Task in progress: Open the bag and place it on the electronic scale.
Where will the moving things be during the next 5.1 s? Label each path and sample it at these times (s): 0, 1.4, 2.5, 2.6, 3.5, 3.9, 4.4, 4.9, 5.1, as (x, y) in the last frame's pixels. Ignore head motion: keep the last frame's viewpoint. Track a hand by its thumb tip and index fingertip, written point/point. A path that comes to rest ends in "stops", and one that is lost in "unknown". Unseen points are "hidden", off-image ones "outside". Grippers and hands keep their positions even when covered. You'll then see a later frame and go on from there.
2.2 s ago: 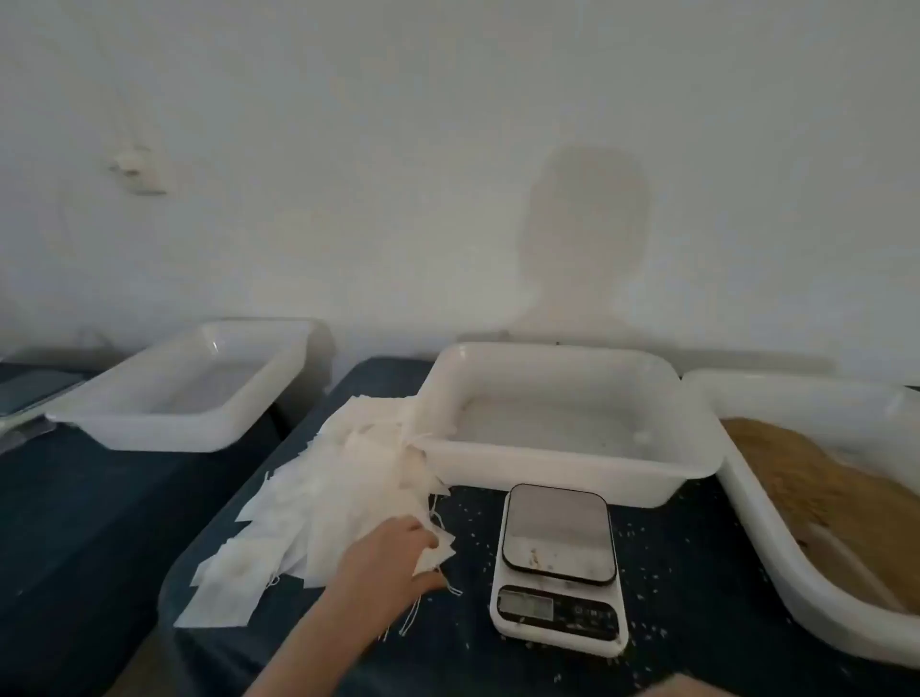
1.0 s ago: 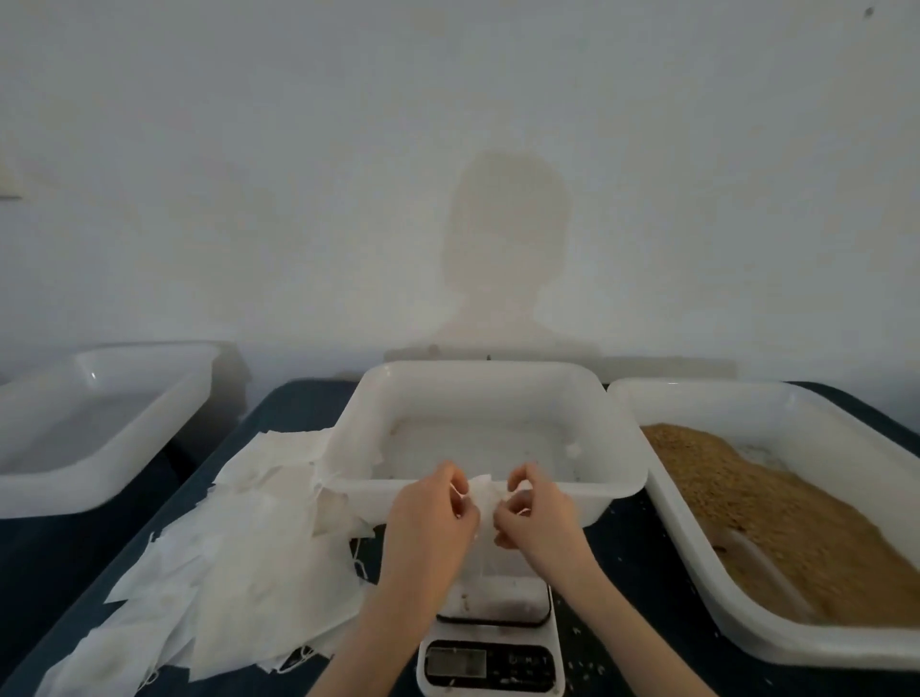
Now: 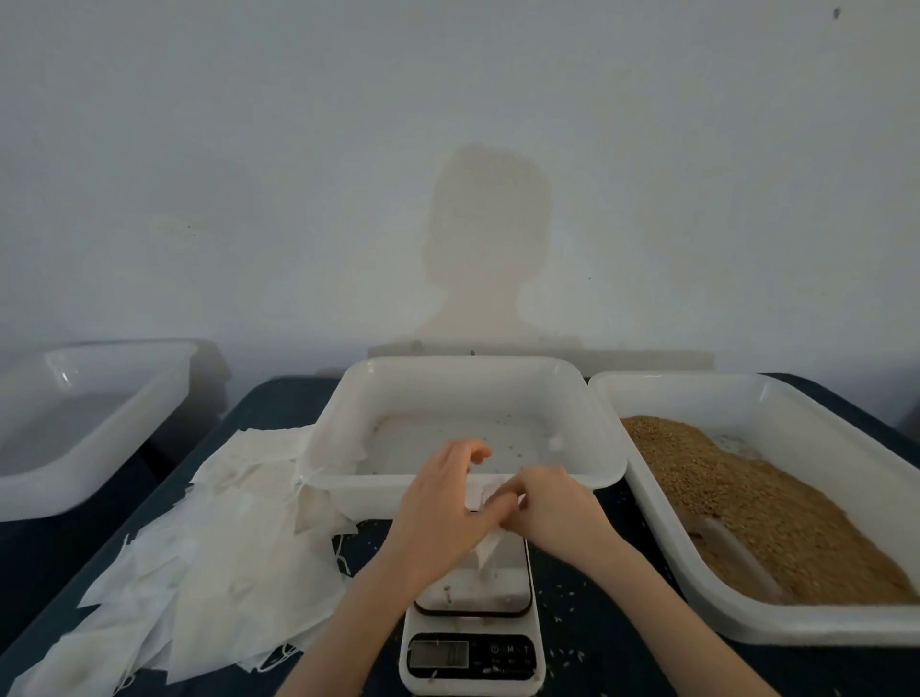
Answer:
small white drawstring bag: (486, 529) (631, 500) (601, 493) (601, 490) (597, 487) (582, 445) (595, 449) (602, 442) (610, 444)
clear plastic scoop: (736, 556) (717, 510) (733, 457) (741, 462) (728, 454) (715, 430) (714, 443) (728, 447) (720, 448)
left hand: (516, 494)/(495, 450) (653, 510)/(625, 496) (628, 503)/(612, 484) (626, 500)/(609, 482) (624, 497)/(603, 482) (600, 464)/(582, 446) (610, 471)/(579, 447) (621, 461)/(590, 436) (634, 468)/(602, 437)
right hand: (491, 503)/(489, 513) (725, 532)/(740, 535) (753, 467)/(763, 476) (764, 466)/(776, 482) (747, 475)/(756, 484) (755, 456)/(738, 454) (757, 454)/(725, 446) (769, 456)/(743, 452) (759, 454)/(733, 451)

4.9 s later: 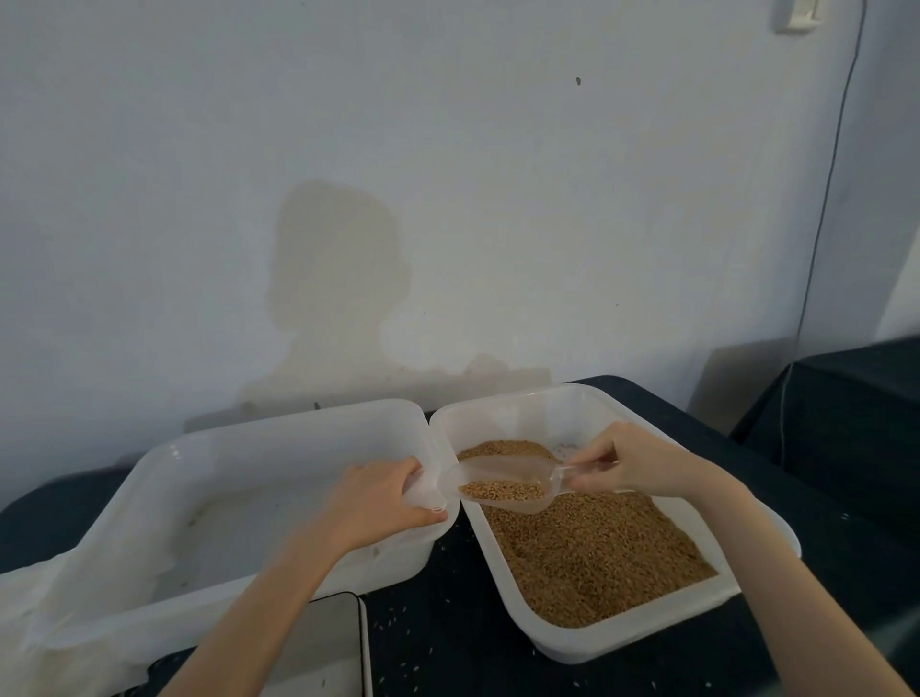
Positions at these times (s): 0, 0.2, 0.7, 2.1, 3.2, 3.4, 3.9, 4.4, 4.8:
small white drawstring bag: (427, 492) (435, 492) (436, 490) (307, 554) (319, 563) (317, 568) (315, 641) (292, 658) (274, 667)
clear plastic scoop: (519, 483) (511, 486) (498, 484) (303, 482) (344, 513) (377, 524) (498, 489) (499, 525) (540, 580)
left hand: (446, 509)/(416, 487) (458, 513)/(428, 485) (464, 513)/(439, 459) (343, 538)/(323, 533) (342, 563)/(324, 542) (330, 560)/(322, 537) (315, 613)/(327, 610) (276, 647)/(294, 629) (191, 658)/(214, 651)
right hand: (560, 479)/(546, 476) (552, 480)/(537, 477) (526, 475)/(519, 476) (323, 405)/(310, 406) (378, 470)/(359, 453) (423, 499)/(400, 481) (524, 501)/(529, 507) (474, 490)/(483, 494) (359, 597)/(352, 607)

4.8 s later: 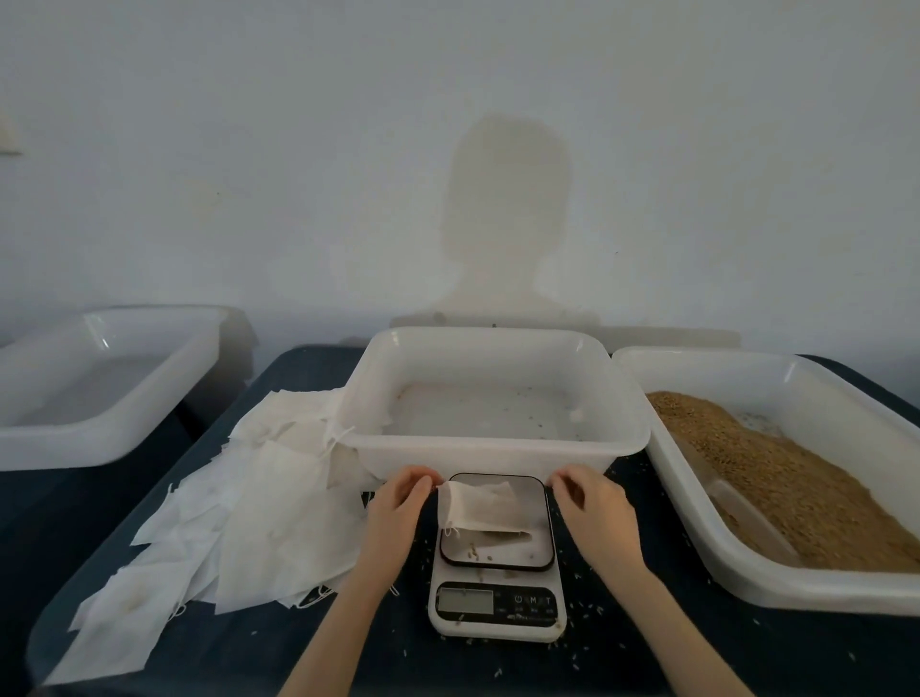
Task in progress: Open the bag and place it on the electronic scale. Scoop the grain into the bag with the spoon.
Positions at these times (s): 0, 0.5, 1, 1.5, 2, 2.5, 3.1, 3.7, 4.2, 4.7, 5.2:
small white drawstring bag: (483, 509) (483, 508) (485, 508) (486, 507) (490, 505) (484, 509) (484, 509) (484, 509) (465, 509) (506, 468) (483, 499)
left hand: (427, 482)/(443, 483) (441, 488)/(450, 485) (434, 487)/(444, 484) (444, 488)/(451, 483) (454, 486)/(459, 481) (408, 502)/(426, 498) (408, 510)/(428, 510) stops
right hand: (550, 481)/(546, 487) (502, 609)/(517, 542) (513, 592)/(517, 521) (513, 533)/(526, 504) (530, 501)/(528, 499) (564, 498)/(551, 498) (559, 507)/(548, 507) (550, 502)/(540, 501) (444, 514)/(439, 477) (506, 442)/(497, 438) (497, 479)/(489, 462)

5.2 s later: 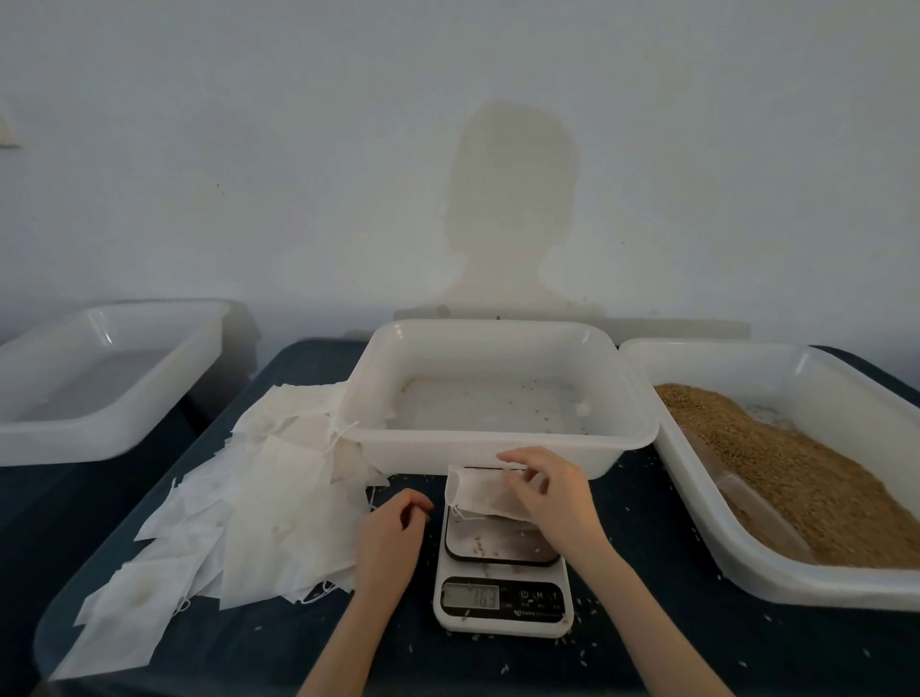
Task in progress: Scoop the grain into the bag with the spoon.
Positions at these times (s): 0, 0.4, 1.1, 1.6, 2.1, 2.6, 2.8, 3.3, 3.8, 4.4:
small white drawstring bag: (489, 493) (490, 494) (490, 494) (486, 494) (505, 465) (503, 463) (502, 461) (512, 493) (509, 494) (469, 401)
left hand: (416, 509)/(437, 510) (415, 509)/(435, 510) (414, 496)/(425, 484) (465, 479)/(467, 473) (503, 457)/(486, 408) (519, 483)/(498, 419) (512, 485)/(497, 423) (506, 501)/(506, 458) (489, 482)/(490, 451) (484, 378)/(479, 372)
right hand: (503, 473)/(495, 456) (569, 480)/(558, 475) (564, 487)/(552, 485) (493, 483)/(484, 454) (508, 444)/(507, 467) (509, 455)/(501, 463) (519, 464)/(515, 474) (527, 501)/(526, 459) (538, 498)/(539, 458) (470, 375)/(458, 373)

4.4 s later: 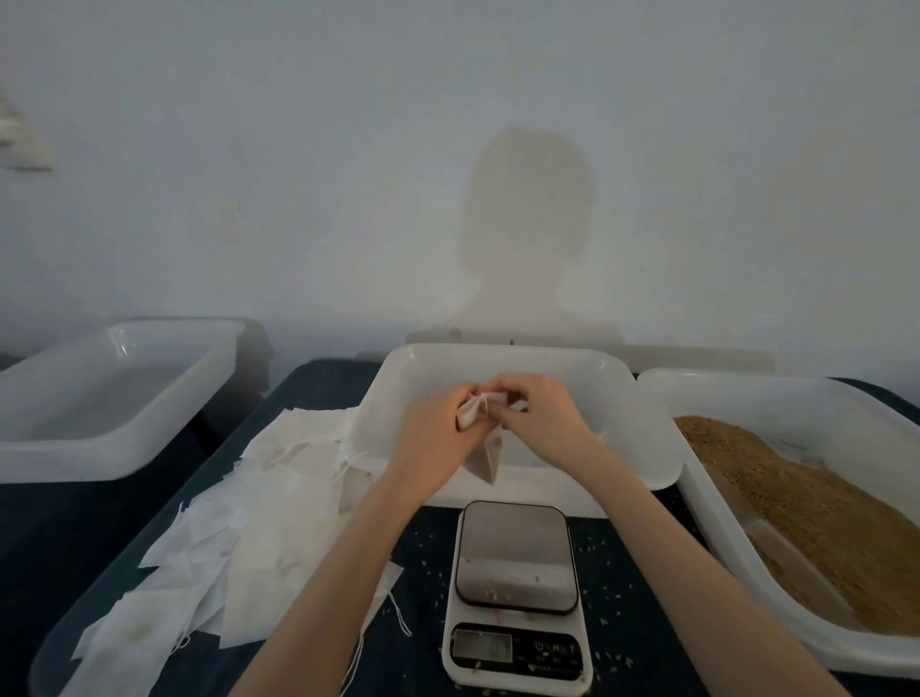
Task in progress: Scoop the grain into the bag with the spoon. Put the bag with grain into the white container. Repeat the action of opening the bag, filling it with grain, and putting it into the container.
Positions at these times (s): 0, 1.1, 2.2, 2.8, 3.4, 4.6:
small white drawstring bag: (483, 435) (414, 452) hidden hidden hidden (435, 459)
small white drawstring bag: hidden (277, 475) (274, 450) (266, 425) (470, 431) (555, 483)
left hand: (500, 411)/(494, 405) (291, 494)/(297, 479) (260, 467)/(263, 482) (252, 421)/(254, 426) (470, 422)/(486, 405) (583, 516)/(566, 435)
right hand: (485, 407)/(473, 405) (418, 436)/(404, 440) (402, 483)/(382, 455) (421, 473)/(403, 464) (474, 406)/(461, 436) (565, 475)/(558, 493)

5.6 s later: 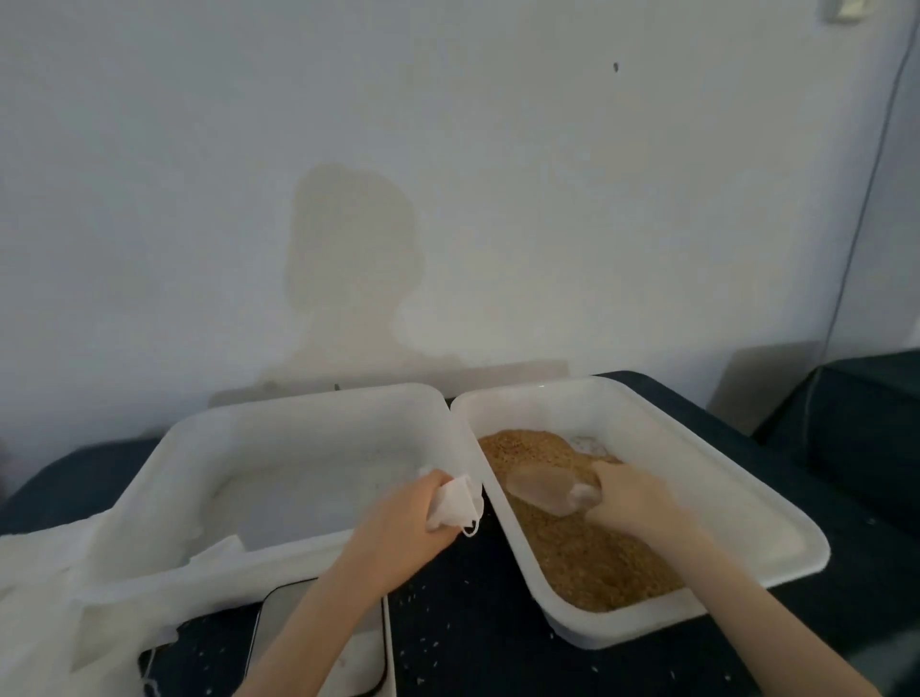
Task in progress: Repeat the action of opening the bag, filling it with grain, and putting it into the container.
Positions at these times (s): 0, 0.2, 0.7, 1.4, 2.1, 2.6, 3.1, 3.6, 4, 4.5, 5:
small white drawstring bag: (453, 503) (456, 497) (454, 484) (433, 457) (418, 448) (413, 450) (413, 454) (420, 446) (427, 447) (408, 461) (333, 581)
clear plastic scoop: (553, 490) (577, 487) (536, 482) (523, 433) (495, 449) (476, 442) (462, 430) (459, 400) (457, 394) (498, 429) (535, 494)
left hand: (463, 524)/(464, 489) (464, 514)/(461, 475) (463, 495)/(462, 460) (445, 468)/(440, 443) (434, 463)/(418, 430) (438, 469)/(417, 434) (441, 470)/(413, 454) (450, 451)/(422, 452) (454, 446)/(426, 447) (417, 444)/(417, 448) (338, 567)/(351, 568)
right hand: (580, 499)/(591, 488) (592, 468)/(613, 469) (551, 479)/(581, 492) (554, 461)/(563, 454) (551, 470)/(547, 459) (528, 457)/(518, 443) (513, 409)/(493, 396) (510, 353)/(463, 348) (508, 342)/(464, 346) (554, 436)/(535, 420) (568, 493)/(582, 509)

